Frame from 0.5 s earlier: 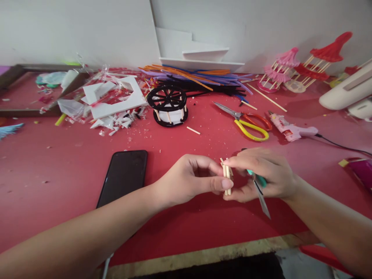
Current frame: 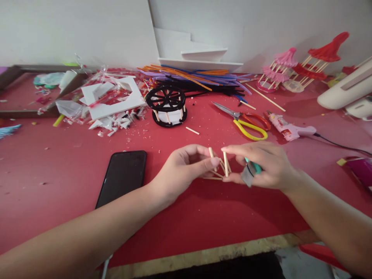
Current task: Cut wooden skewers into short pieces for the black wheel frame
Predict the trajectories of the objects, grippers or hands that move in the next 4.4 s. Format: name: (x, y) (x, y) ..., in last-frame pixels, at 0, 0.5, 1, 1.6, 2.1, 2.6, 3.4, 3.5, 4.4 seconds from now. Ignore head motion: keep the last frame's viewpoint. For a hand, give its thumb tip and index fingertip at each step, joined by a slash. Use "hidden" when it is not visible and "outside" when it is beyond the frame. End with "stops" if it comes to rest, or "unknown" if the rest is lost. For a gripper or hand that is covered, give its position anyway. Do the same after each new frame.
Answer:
teal utility knife: (251, 170) (237, 160) (226, 168) (227, 170) (250, 134) (226, 170) stops
short wooden skewer piece: (213, 158) (211, 149) (220, 162) (222, 164) (227, 176) (219, 162) (221, 165) stops
left hand: (221, 162)/(213, 160) (213, 153)/(213, 154) (204, 168)/(221, 166) (209, 169)/(223, 170) (219, 175)/(229, 181) (206, 165)/(221, 168) (204, 169)/(221, 171) (205, 168)/(221, 172) (210, 169)/(222, 174)
right hand: (229, 178)/(223, 155) (235, 170)/(229, 161) (227, 177)/(233, 173) (227, 180)/(237, 177) (246, 141)/(254, 153) (224, 179)/(238, 177) (223, 182)/(238, 179) (224, 183)/(239, 179) (226, 178)/(240, 178)

